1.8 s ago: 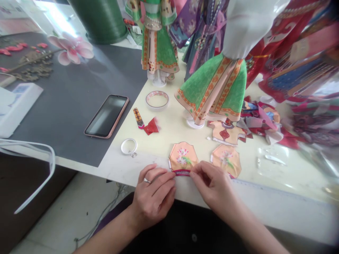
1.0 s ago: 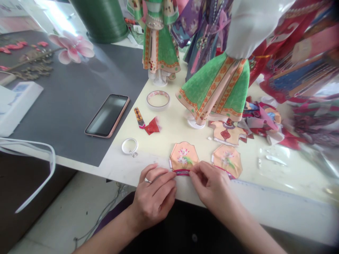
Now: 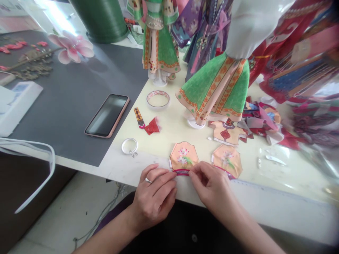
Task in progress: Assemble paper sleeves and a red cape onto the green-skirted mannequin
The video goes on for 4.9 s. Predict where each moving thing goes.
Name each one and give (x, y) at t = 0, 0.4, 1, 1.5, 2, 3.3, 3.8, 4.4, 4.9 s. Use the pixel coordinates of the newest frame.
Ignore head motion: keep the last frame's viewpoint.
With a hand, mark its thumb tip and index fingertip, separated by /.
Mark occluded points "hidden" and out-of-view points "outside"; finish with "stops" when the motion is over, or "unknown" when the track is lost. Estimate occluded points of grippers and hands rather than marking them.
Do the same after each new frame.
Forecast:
peach floral paper sleeve: (183, 158) (183, 158) (183, 157) (183, 158) (183, 158) (185, 160) (186, 160) (190, 163) (192, 167)
left hand: (174, 187)/(178, 184) (173, 186)/(178, 184) (174, 189)/(179, 183) (178, 189)/(183, 180) (187, 190)/(188, 173) (188, 190)/(190, 174) (186, 190)/(189, 175) (179, 187)/(187, 177) (181, 189)/(189, 182)
right hand: (192, 172)/(194, 180) (192, 173)/(194, 182) (192, 172)/(194, 181) (192, 173)/(194, 181) (191, 173)/(194, 181) (201, 191)/(190, 175) (201, 191)/(192, 176) (198, 192)/(188, 179) (213, 198)/(203, 187)

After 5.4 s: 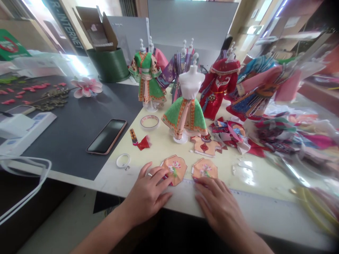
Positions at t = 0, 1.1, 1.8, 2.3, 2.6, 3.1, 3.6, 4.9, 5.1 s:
peach floral paper sleeve: (174, 170) (170, 163) (168, 185) (166, 185) (166, 184) (167, 184) (167, 183) (162, 183) (161, 184)
left hand: (170, 190)/(173, 181) (162, 162)/(163, 164) (159, 196)/(163, 198) (158, 185)/(161, 180) (158, 184)/(162, 176) (158, 183)/(162, 176) (158, 180)/(162, 173) (155, 180)/(161, 172) (154, 179)/(157, 176)
right hand: (201, 194)/(194, 186) (180, 158)/(180, 158) (179, 193)/(175, 197) (178, 183)/(176, 181) (178, 183)/(176, 181) (179, 182)/(176, 179) (179, 181)/(175, 180) (169, 192)/(161, 186) (169, 192)/(161, 185)

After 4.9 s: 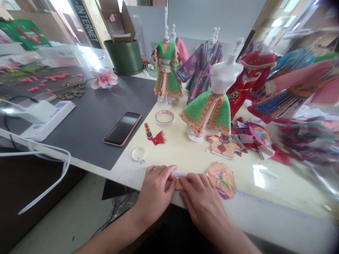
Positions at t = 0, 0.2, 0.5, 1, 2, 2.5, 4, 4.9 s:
peach floral paper sleeve: (179, 181) (178, 182) (180, 183) (197, 178) (198, 165) (197, 166) (201, 170) (199, 171)
left hand: (172, 177)/(178, 170) (171, 176)/(174, 173) (175, 178)/(175, 180) (183, 179)/(183, 181) (195, 169)/(190, 149) (193, 165)/(187, 150) (186, 162)/(183, 151) (190, 168)/(198, 169)
right hand: (186, 191)/(178, 184) (186, 191)/(178, 183) (187, 192)/(179, 182) (200, 180)/(197, 164) unknown

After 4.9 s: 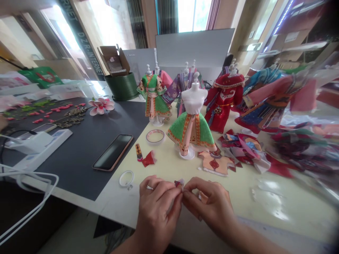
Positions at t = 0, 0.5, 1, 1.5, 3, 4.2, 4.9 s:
peach floral paper sleeve: (185, 195) (188, 200) (189, 201) (189, 200) (182, 197) (181, 198) (186, 202)
left hand: (176, 192)/(182, 193) (175, 191)/(180, 197) (178, 189)/(183, 198) (178, 191)/(181, 197) (179, 194)/(174, 175) (179, 193)/(174, 174) (177, 191)/(173, 172)
right hand: (182, 190)/(184, 198) (181, 190)/(184, 200) (182, 189)/(184, 197) (183, 191)/(186, 199) (185, 196)/(189, 192) (184, 193)/(192, 184) (183, 196)/(187, 203)

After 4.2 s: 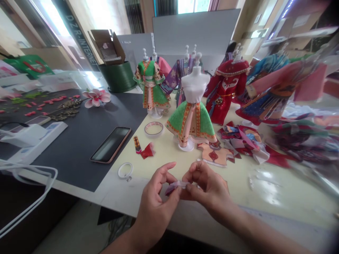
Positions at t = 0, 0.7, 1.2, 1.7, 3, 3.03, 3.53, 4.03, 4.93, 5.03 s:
peach floral paper sleeve: (180, 188) (184, 192) (187, 192) (186, 191) (188, 195) (188, 195) (187, 191) (183, 197) (178, 194) (178, 194)
left hand: (178, 183)/(173, 165) (176, 182)/(172, 163) (175, 184)/(183, 183) (175, 183)/(182, 184) (172, 182)/(175, 189) (172, 182)/(175, 188) (161, 176)/(159, 184) (135, 231)/(145, 235) (165, 186)/(171, 171) (164, 186)/(170, 172)
right hand: (183, 183)/(191, 174) (182, 186)/(186, 193) (182, 178)/(184, 188) (181, 181)/(183, 192) (182, 181)/(185, 190) (182, 181)/(186, 189) (184, 177)/(187, 185) (183, 185)/(185, 193) (187, 184)/(182, 179) (188, 183)/(184, 180)

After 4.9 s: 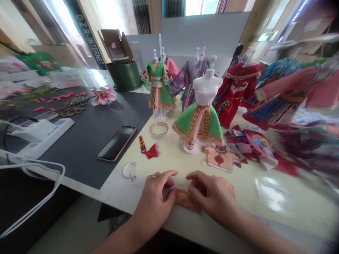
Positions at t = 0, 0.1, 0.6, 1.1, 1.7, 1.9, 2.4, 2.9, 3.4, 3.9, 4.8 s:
peach floral paper sleeve: (184, 197) (183, 197) (180, 195) (178, 195) (178, 194) (181, 196) (180, 197) (178, 198) (177, 202) (176, 205) (176, 207)
left hand: (171, 188)/(177, 173) (169, 188)/(176, 174) (169, 187)/(174, 174) (171, 187)/(175, 176) (170, 186)/(171, 190) stops
right hand: (193, 187)/(188, 182) (194, 186)/(189, 183) (188, 194)/(187, 198) (187, 199)/(179, 201) (188, 199)/(183, 204) (189, 185)/(183, 183) (185, 183)/(182, 186) (183, 185)/(183, 193) (178, 197)/(181, 204) (178, 198)/(180, 206) (183, 197)/(177, 201)

